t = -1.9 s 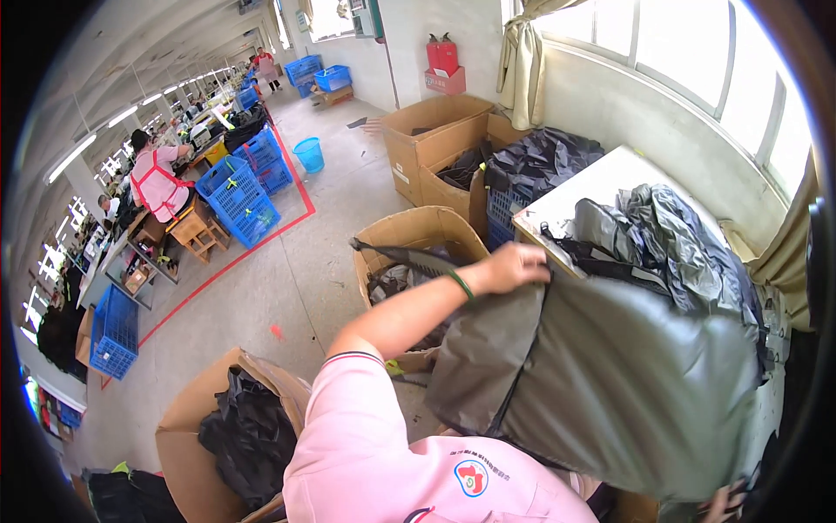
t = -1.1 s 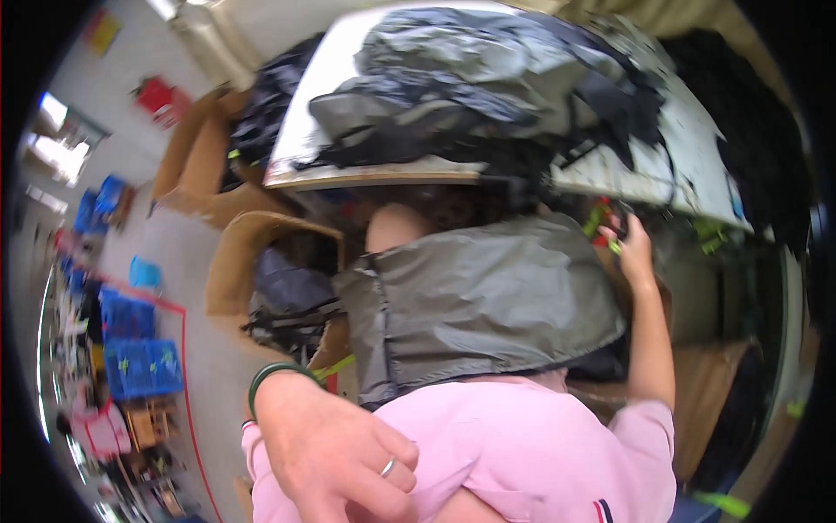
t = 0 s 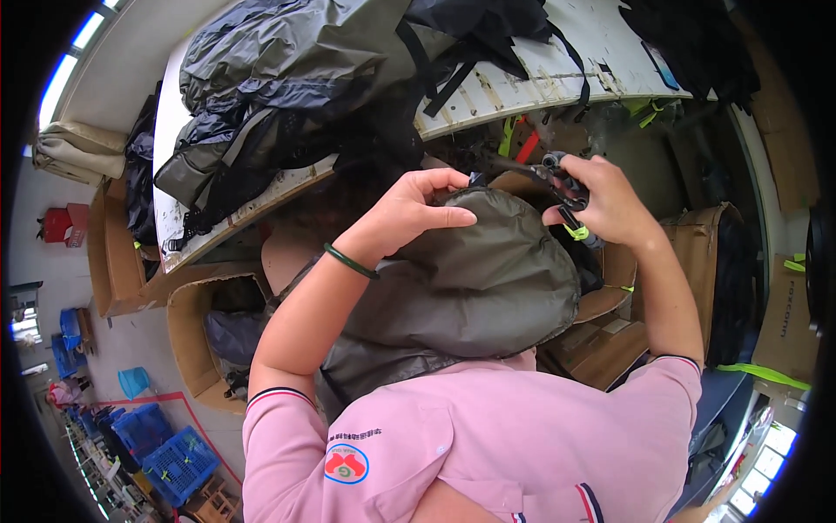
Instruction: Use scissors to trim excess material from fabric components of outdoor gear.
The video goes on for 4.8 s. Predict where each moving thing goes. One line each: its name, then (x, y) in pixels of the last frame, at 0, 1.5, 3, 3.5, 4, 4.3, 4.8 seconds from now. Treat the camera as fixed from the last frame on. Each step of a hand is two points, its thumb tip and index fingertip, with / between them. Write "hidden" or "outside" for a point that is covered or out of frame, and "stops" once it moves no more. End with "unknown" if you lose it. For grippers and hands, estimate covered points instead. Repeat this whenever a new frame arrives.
olive-gray fabric bag panel: (464, 288) (435, 299) (416, 302) (440, 305) (437, 305) stops
black-handled scissors: (549, 177) (556, 195) (572, 193) (542, 187) (514, 214) (515, 211) (501, 213)
left hand: (475, 219)/(477, 195) (490, 251)/(497, 225) (468, 240)/(461, 230) (449, 256)/(439, 245) unknown
right hand: (547, 222)/(569, 189) (583, 220)/(601, 191) (562, 217)/(565, 204) (554, 227)/(567, 187) (542, 238)/(553, 201) (542, 235)/(555, 203) (532, 239)/(541, 201)

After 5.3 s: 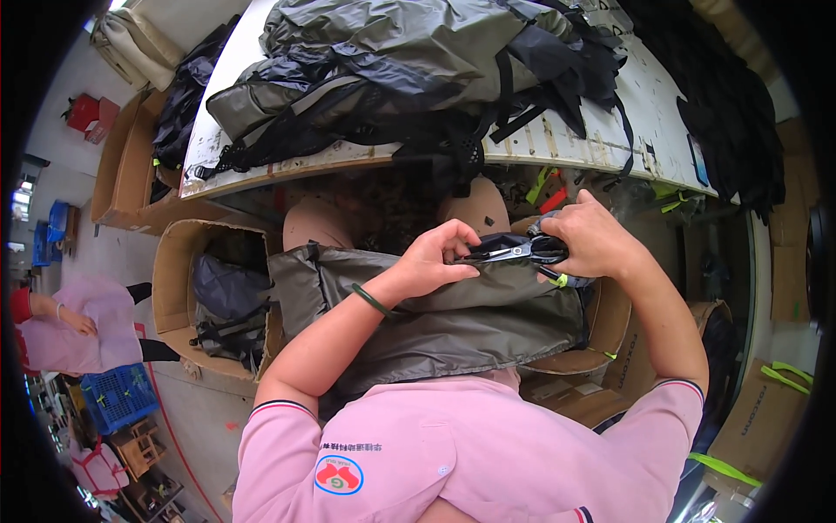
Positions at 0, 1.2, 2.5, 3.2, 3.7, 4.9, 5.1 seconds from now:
olive-gray fabric bag panel: (444, 320) (400, 308) (379, 327) (396, 298) (388, 293) (397, 303) (368, 320)
black-handled scissors: (525, 250) (534, 244) (339, 253) (408, 215) (408, 219) (406, 223) (396, 215)
left hand: (475, 278)/(475, 248) (331, 259)/(319, 246) (309, 271)/(302, 259) (349, 268)/(328, 250) (346, 268)/(328, 253) (356, 287)/(342, 274) (298, 309)/(298, 301)
right hand: (547, 277)/(566, 247) (545, 270)/(564, 246) (358, 276)/(368, 242) (395, 228)/(410, 222) (403, 229)/(411, 225) (397, 236)/(403, 229) (381, 233)/(387, 215)

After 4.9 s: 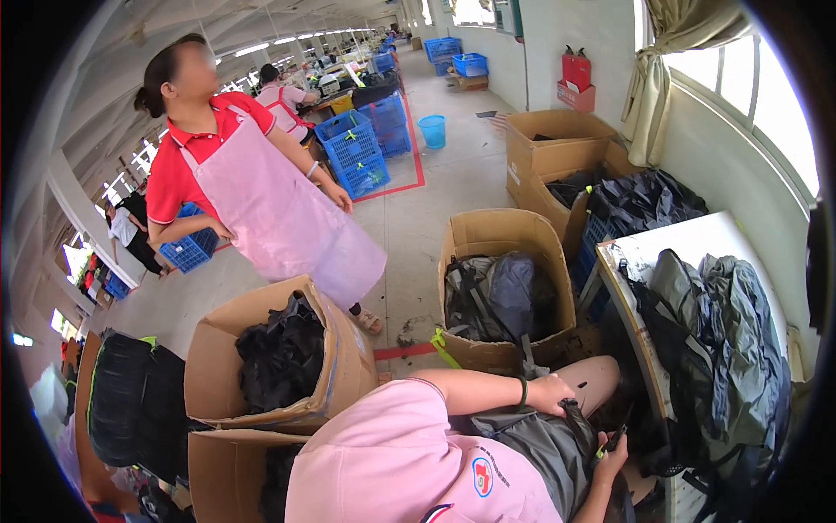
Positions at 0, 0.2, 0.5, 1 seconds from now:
olive-gray fabric bag panel: (549, 451) (547, 436) (540, 284) (495, 254)
black-handled scissors: (615, 438) (636, 432) (680, 448) (626, 439)
left hand: (561, 417)/(567, 402) (555, 382)/(556, 378) (490, 188)/(493, 189) (511, 365)/(514, 350)
right hand: (604, 435)/(611, 438) (621, 427)/(633, 426) (674, 438)/(681, 430) (621, 431)/(625, 430)

